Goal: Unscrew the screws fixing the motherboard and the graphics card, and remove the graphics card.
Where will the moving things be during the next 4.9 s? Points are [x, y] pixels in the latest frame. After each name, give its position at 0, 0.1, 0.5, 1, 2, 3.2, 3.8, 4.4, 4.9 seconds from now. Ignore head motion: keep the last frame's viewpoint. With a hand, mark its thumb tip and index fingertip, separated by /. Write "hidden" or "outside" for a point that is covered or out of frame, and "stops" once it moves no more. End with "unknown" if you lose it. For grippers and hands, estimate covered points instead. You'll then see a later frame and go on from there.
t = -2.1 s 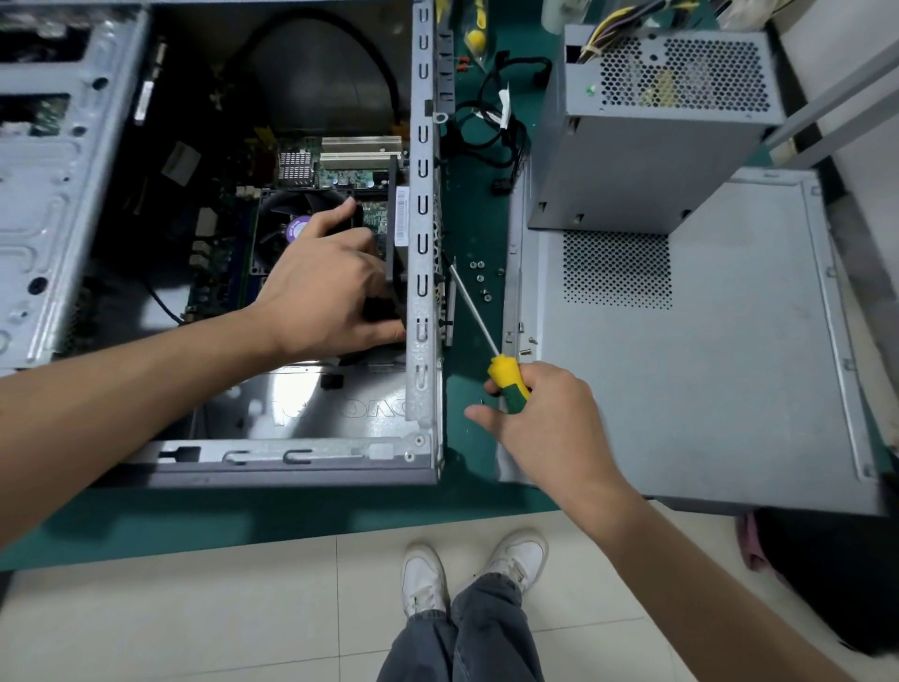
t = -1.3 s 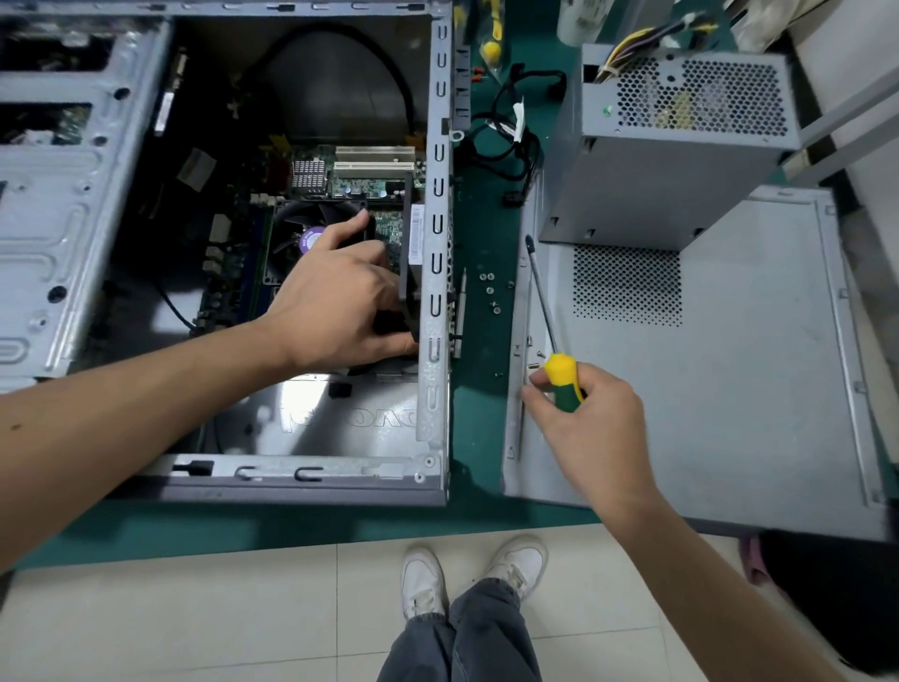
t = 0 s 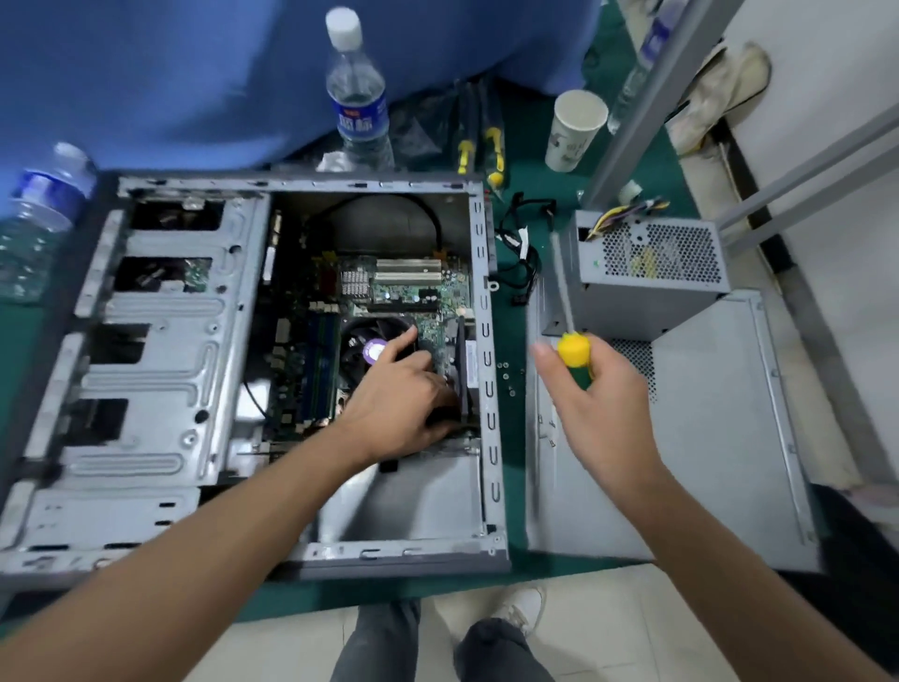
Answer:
yellow and green screwdriver: [573, 346] [537, 306] [438, 293] [450, 264] [614, 133] [669, 222] [418, 269] [196, 224] [205, 231]
short black adapter cable with white plug: hidden hidden hidden [293, 295] [508, 262] [663, 257] stops
left hand: [445, 429]/[423, 421] [443, 421]/[424, 415] [385, 413]/[399, 401] [239, 236]/[262, 221] [494, 223]/[511, 275] [488, 377]/[482, 246] [336, 298]/[337, 265] [199, 242]/[180, 239] [202, 250]/[195, 241]
right hand: [542, 341]/[554, 377] [490, 295]/[512, 330] [443, 316]/[459, 302] [384, 267]/[388, 284] [532, 165]/[537, 145] [641, 258]/[637, 202] [389, 274]/[393, 265] [458, 330]/[440, 292] [448, 261]/[435, 268]

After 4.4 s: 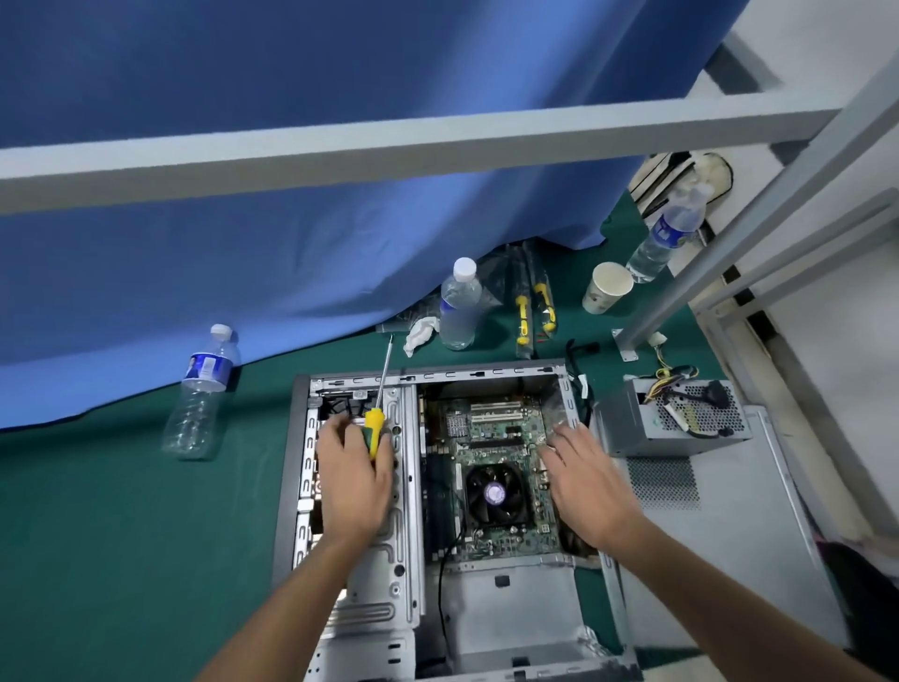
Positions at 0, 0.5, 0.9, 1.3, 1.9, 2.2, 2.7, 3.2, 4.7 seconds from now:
thin fan wire with white plug: hidden [549, 462] [553, 464] [554, 467] [556, 468] [556, 469] [556, 470] [555, 471] [531, 472]
right hand: [561, 479]/[540, 447] [541, 420]/[531, 424] [530, 447]/[524, 433] [527, 434]/[519, 440] [528, 437]/[518, 443] [529, 435]/[518, 445] [529, 436]/[519, 443] [530, 442]/[518, 448] [540, 446]/[521, 453]

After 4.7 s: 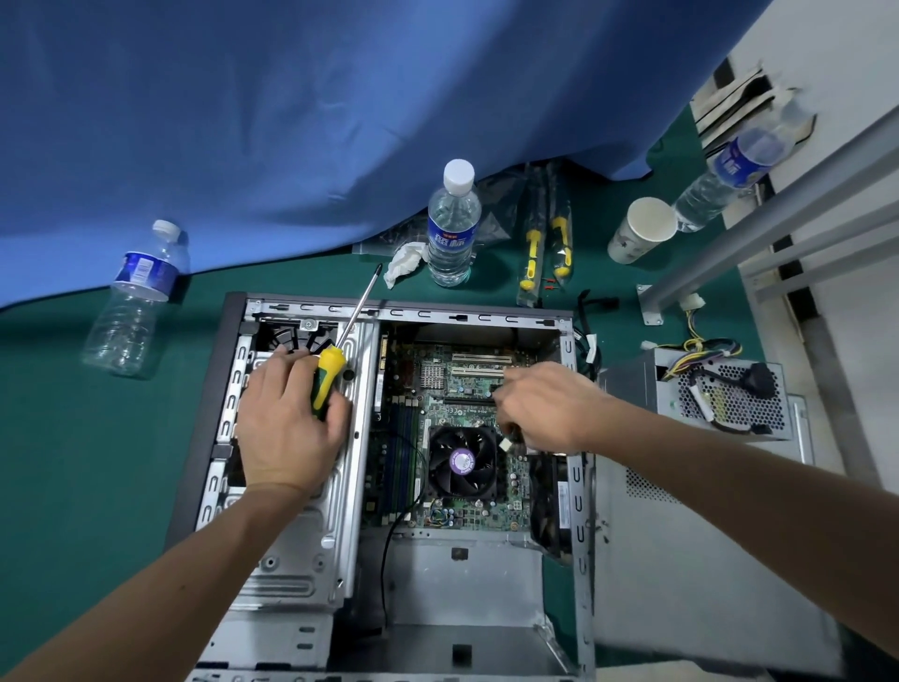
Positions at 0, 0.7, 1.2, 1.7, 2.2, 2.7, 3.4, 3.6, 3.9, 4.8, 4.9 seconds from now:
yellow and green screwdriver: [332, 360] [329, 352] [338, 332] [341, 335] [340, 337] [342, 336] [341, 337] [341, 335] [339, 331] [297, 364] [293, 368]
thin fan wire with white plug: [508, 443] [522, 442] hidden hidden hidden hidden hidden hidden hidden [536, 439] [536, 439]
left hand: [329, 388]/[313, 368] [330, 368]/[314, 361] [343, 347]/[322, 345] [342, 351]/[323, 345] [342, 352]/[326, 345] [344, 352]/[326, 346] [342, 352]/[325, 347] [343, 351]/[324, 347] [341, 347]/[324, 349] [355, 396]/[310, 364] [405, 401]/[372, 355]
right hand: [523, 414]/[500, 418] [521, 406]/[503, 414] [505, 393]/[501, 386] [492, 354]/[514, 364] [503, 350]/[512, 360] [515, 359]/[514, 362] [499, 349]/[506, 358] [496, 378]/[509, 376] [526, 335]/[525, 305] [517, 294]/[525, 321] [518, 294]/[525, 320]

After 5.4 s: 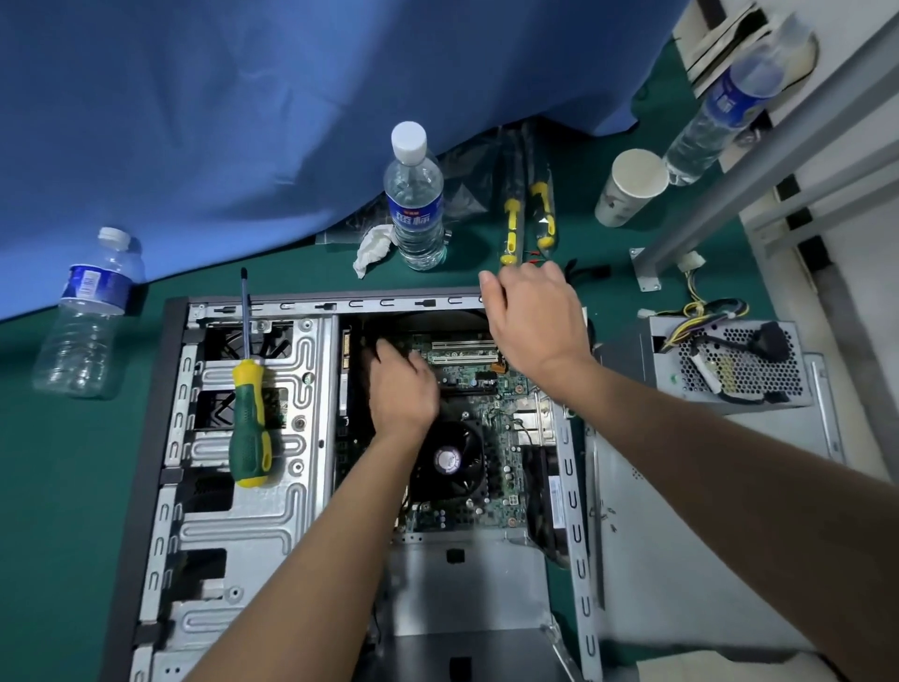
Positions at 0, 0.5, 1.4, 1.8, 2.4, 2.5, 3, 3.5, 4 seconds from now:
left hand: [407, 354]/[389, 352] [389, 346]/[372, 346] [383, 335]/[353, 349] [384, 339]/[369, 352] [392, 331]/[385, 342] [393, 330]/[394, 344] [378, 374]/[376, 389] [369, 373]/[364, 365] [393, 378]/[402, 372]

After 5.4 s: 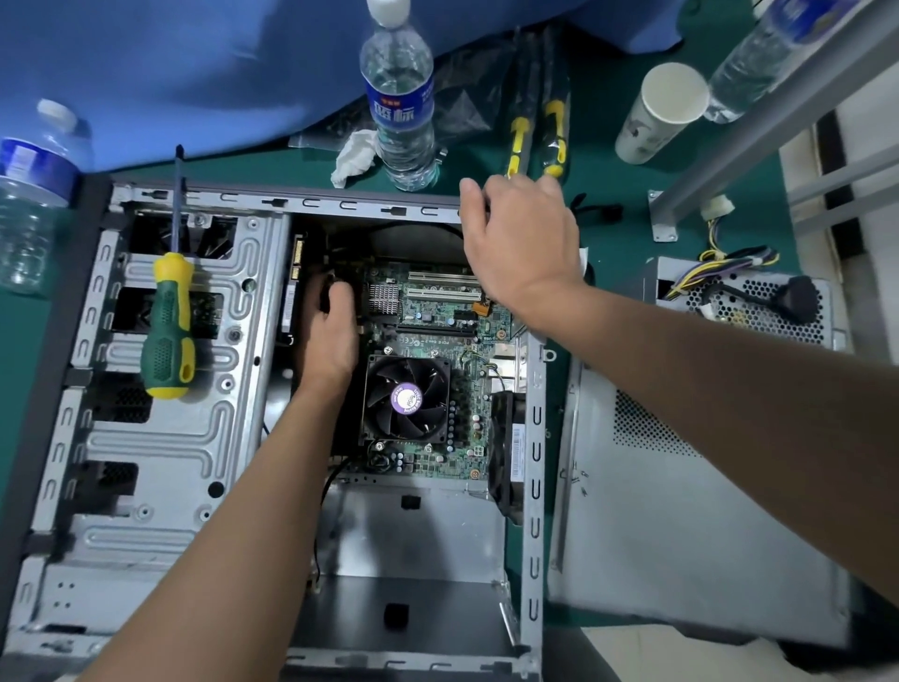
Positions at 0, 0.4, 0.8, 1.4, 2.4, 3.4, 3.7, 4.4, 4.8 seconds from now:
long black case cable with small connectors: [330, 485] [330, 485] [330, 485] hidden hidden [259, 484] [405, 499] [445, 608] [423, 561]
left hand: [341, 280]/[333, 301] [342, 280]/[359, 291] [343, 259]/[345, 275] [322, 265]/[316, 277] [329, 263]/[308, 266] [408, 309]/[394, 317] [461, 554]/[464, 551] [415, 537]/[425, 516] [344, 520]/[358, 501]

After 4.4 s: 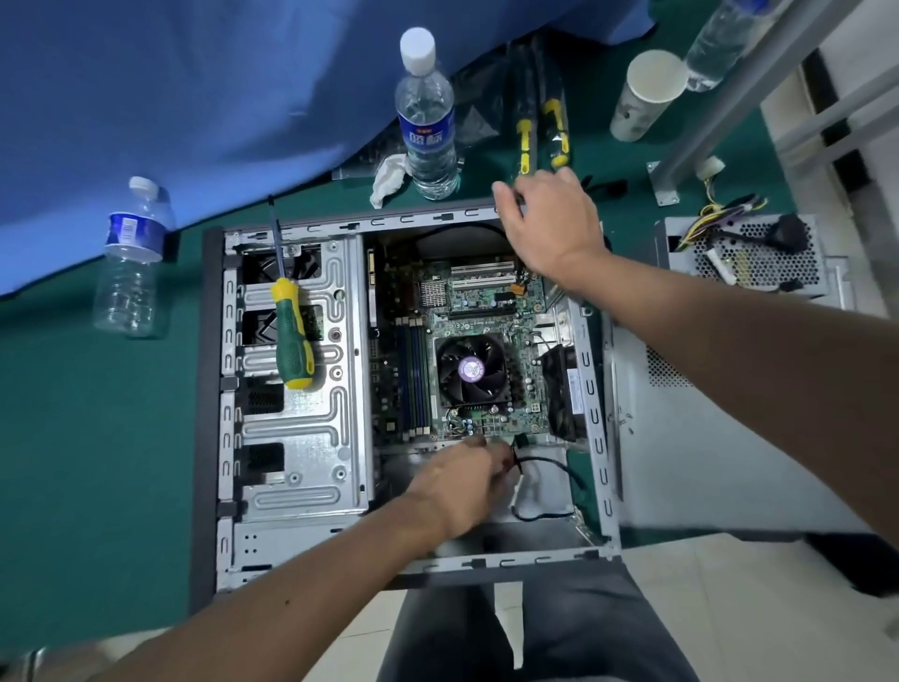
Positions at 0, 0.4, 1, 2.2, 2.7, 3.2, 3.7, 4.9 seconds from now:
yellow and green screwdriver: [285, 293] [285, 293] [288, 292] [293, 291] [294, 290] [294, 290] [296, 292] [479, 326]
long black case cable with small connectors: [541, 513] [524, 468] [540, 530] stops
left hand: [498, 480]/[501, 465] [441, 471]/[447, 457] [329, 338]/[321, 315] [321, 342]/[320, 316] [321, 343]/[321, 316] [320, 345]/[320, 317] [322, 347]/[321, 319] [497, 429]/[476, 306]
right hand: [501, 180]/[521, 219] [503, 180]/[520, 219] [504, 179]/[522, 218] [406, 439]/[388, 434] [414, 440]/[403, 449] [464, 462]/[434, 453] [498, 474]/[477, 464] [461, 348]/[447, 372]

